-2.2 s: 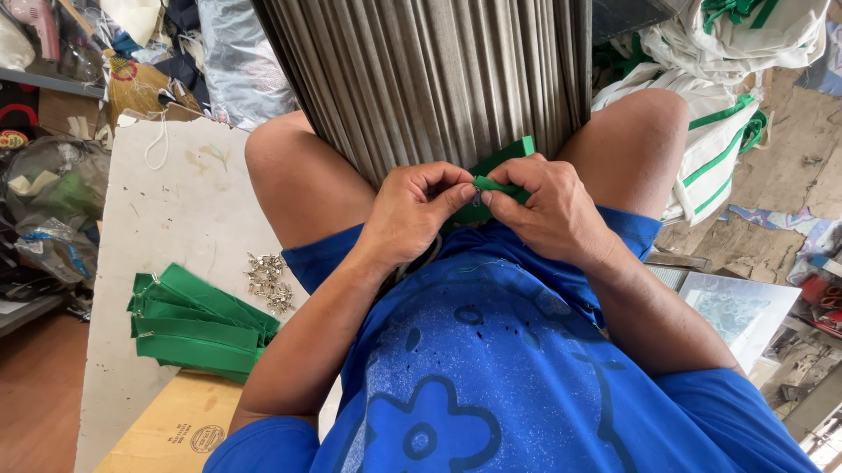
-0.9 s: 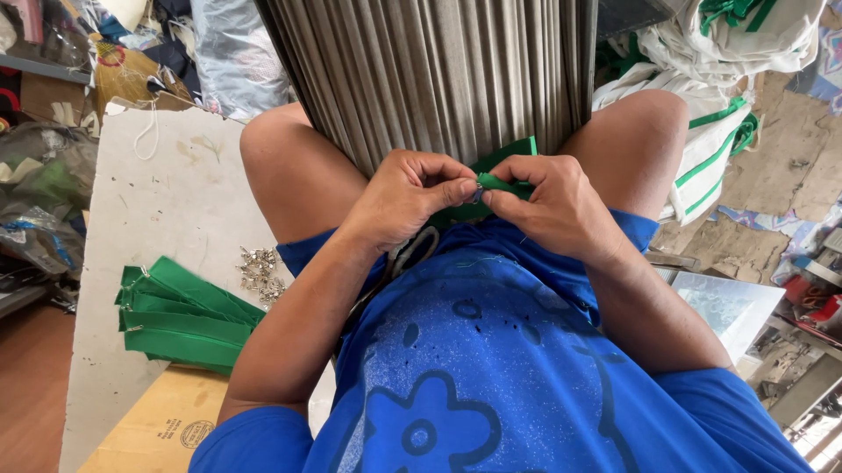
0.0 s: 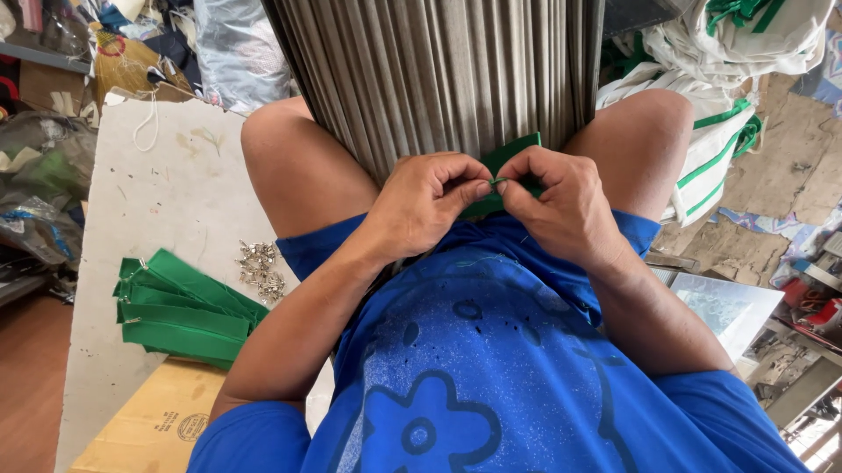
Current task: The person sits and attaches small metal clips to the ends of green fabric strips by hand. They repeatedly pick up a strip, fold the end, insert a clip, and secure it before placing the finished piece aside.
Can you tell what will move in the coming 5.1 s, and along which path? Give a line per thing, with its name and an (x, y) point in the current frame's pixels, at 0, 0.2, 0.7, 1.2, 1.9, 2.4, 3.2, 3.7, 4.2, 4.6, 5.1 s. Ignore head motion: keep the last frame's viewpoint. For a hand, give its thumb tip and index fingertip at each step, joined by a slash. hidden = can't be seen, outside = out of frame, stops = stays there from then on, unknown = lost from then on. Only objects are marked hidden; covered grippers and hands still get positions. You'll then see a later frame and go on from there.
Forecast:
green fabric zipper strip: (501, 166) (505, 166) (498, 174) (487, 201) (518, 194) (497, 204) (514, 203) (502, 206) (476, 211) (498, 208) (501, 205)
small metal slider clip: hidden hidden hidden hidden hidden (483, 164) (498, 176) (507, 183) (473, 178) hidden hidden
left hand: (493, 184)/(495, 191) (498, 180)/(500, 188) (499, 177)/(502, 182) (496, 161)/(501, 162) (534, 153)/(534, 154) (495, 196)/(486, 142) (522, 194)/(526, 174) (509, 183)/(513, 177) (473, 188)/(472, 167) (492, 189)/(494, 177) (488, 194)/(496, 184)
right hand: (503, 184)/(500, 184) (506, 185)/(503, 185) (502, 181)/(502, 183) (503, 162)/(500, 162) (533, 154)/(535, 163) (494, 162)/(494, 162) (524, 181)/(530, 180) (516, 193)/(519, 165) (481, 193)/(478, 186) (496, 186)/(492, 185) (503, 188)/(505, 189)

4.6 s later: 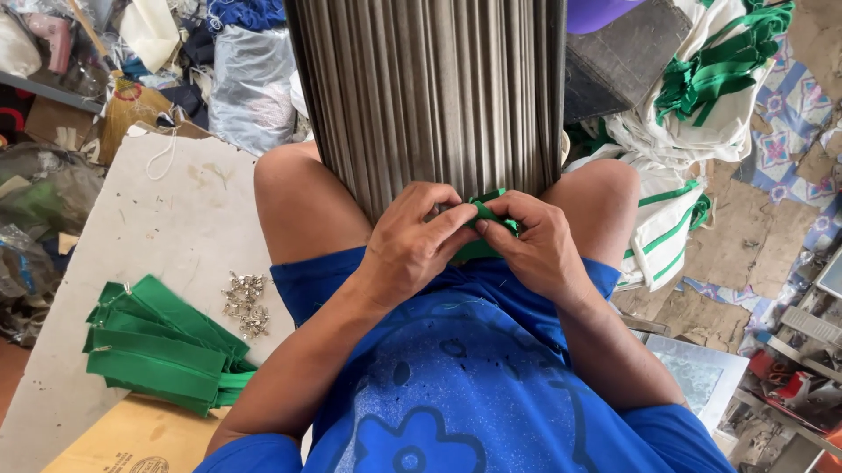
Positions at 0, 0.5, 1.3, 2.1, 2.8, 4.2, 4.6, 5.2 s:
green fabric zipper strip: (480, 236) (482, 235) (466, 223) (469, 223) (473, 218) stops
left hand: (475, 219)/(478, 207) (472, 223)/(479, 214) (450, 257)/(453, 248) (456, 258)/(457, 246) (465, 252)/(462, 241) (469, 236)/(467, 232) stops
right hand: (478, 219)/(475, 219) (485, 221)/(486, 223) (467, 259)/(465, 254) (467, 257)/(465, 257) (472, 246)/(472, 247) (473, 240)/(475, 232) (472, 244)/(473, 246) (473, 237)/(475, 241)

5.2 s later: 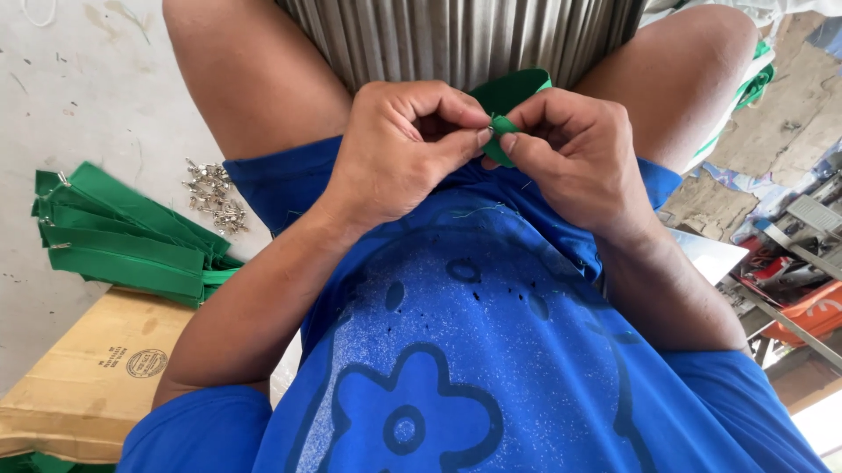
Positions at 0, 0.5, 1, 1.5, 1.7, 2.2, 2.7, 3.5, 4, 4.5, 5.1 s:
green fabric zipper strip: (505, 100) (505, 102) (508, 100) (514, 102) (512, 105) (514, 103) (512, 108) (506, 134) (518, 150) (529, 113) (556, 110)
small metal slider clip: (489, 129) (491, 128) (493, 126) (495, 125) (499, 129) (496, 118) (494, 107) (501, 87) hidden hidden (559, 142)
left hand: (498, 133)/(494, 135) (503, 144)/(499, 142) (497, 139)/(495, 148) (503, 134)/(499, 129) (507, 136)/(501, 131) (509, 137)/(506, 129) (505, 124)/(501, 95) (510, 109)/(508, 69) (502, 108)/(509, 103) (521, 179)/(527, 178) (556, 136)/(544, 138)
right hand: (501, 135)/(504, 142) (508, 143)/(520, 151) (509, 141)/(516, 150) (507, 139)/(513, 146) (509, 138)/(518, 145) (515, 134)/(524, 144) (509, 111)/(513, 119) (505, 97)/(501, 95) (528, 131)/(540, 91) (549, 185)/(543, 189) (570, 129)/(563, 138)

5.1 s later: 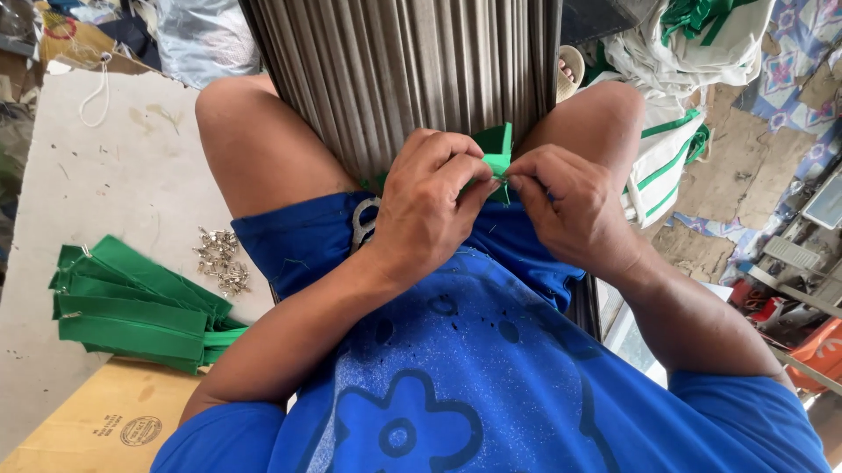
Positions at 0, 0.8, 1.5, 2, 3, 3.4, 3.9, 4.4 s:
green fabric zipper strip: (493, 158) (420, 183) (498, 189) (428, 176) (433, 169) (423, 178) (514, 175) (443, 163)
small metal slider clip: (500, 180) (521, 181) (542, 182) (539, 182) hidden hidden (517, 169) (533, 189)
left hand: (496, 175)/(486, 177) (537, 166)/(517, 191) (541, 186)/(531, 198) (541, 186)/(520, 206) (529, 188)/(518, 208) (530, 186)/(515, 207) (512, 174)/(503, 190) (532, 192)/(522, 198)
right hand: (508, 171)/(505, 178) (549, 158)/(556, 165) (555, 191)/(545, 180) (558, 178)/(569, 198) (546, 179)/(572, 206) (533, 164)/(575, 196) (577, 152)/(585, 176) (544, 185)/(542, 190)

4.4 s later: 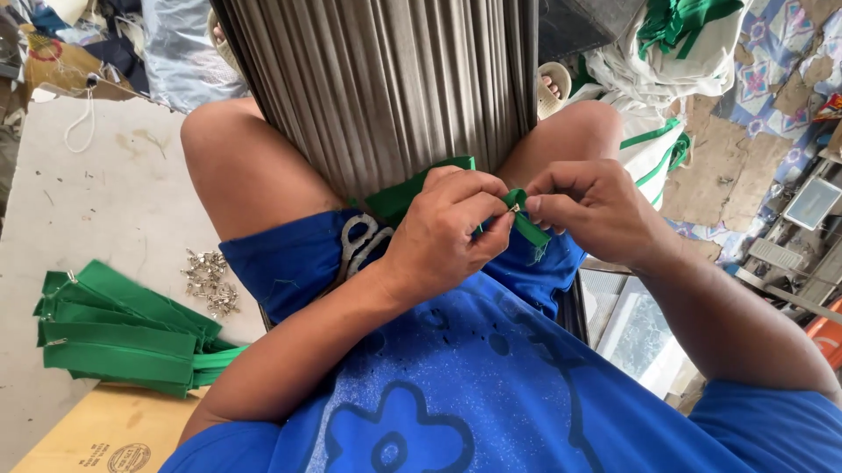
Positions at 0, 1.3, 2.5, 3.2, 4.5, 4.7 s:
green fabric zipper strip: (428, 184) (459, 203) (412, 240) (554, 325) (471, 169) (456, 167)
small metal slider clip: (514, 208) (488, 193) hidden hidden (473, 171) (479, 170)
left hand: (514, 211)/(504, 216) (476, 213)/(461, 195) (465, 308)/(474, 299) (527, 339)/(518, 355) (459, 181)/(460, 170) (468, 175)/(464, 160)
right hand: (525, 202)/(524, 207) (473, 216)/(493, 180) (482, 313)/(520, 320) (569, 338)/(629, 333) (459, 214)/(467, 170) (457, 179)/(463, 170)

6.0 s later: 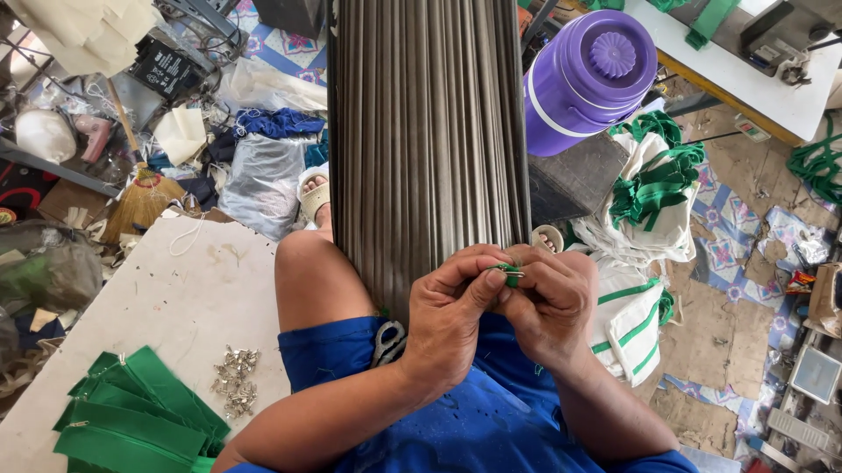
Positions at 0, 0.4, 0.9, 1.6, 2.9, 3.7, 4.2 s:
green fabric zipper strip: (507, 275) (510, 268) (490, 285) (490, 286) (477, 266) (475, 285) (468, 271)
small metal slider clip: (517, 273) (506, 265) hidden hidden (493, 236) (487, 248) (483, 246)
left hand: (498, 277)/(500, 268) (500, 269)/(505, 257) (491, 280)/(492, 273) (494, 267)/(495, 271) (486, 239)/(485, 242) (484, 250)/(481, 233) (464, 232)/(467, 237)
right hand: (499, 280)/(518, 300) (511, 279)/(515, 268) (503, 274)/(504, 267) (503, 266)/(500, 269) (506, 273)/(520, 254) (485, 255)/(489, 268) (481, 261)/(484, 276)

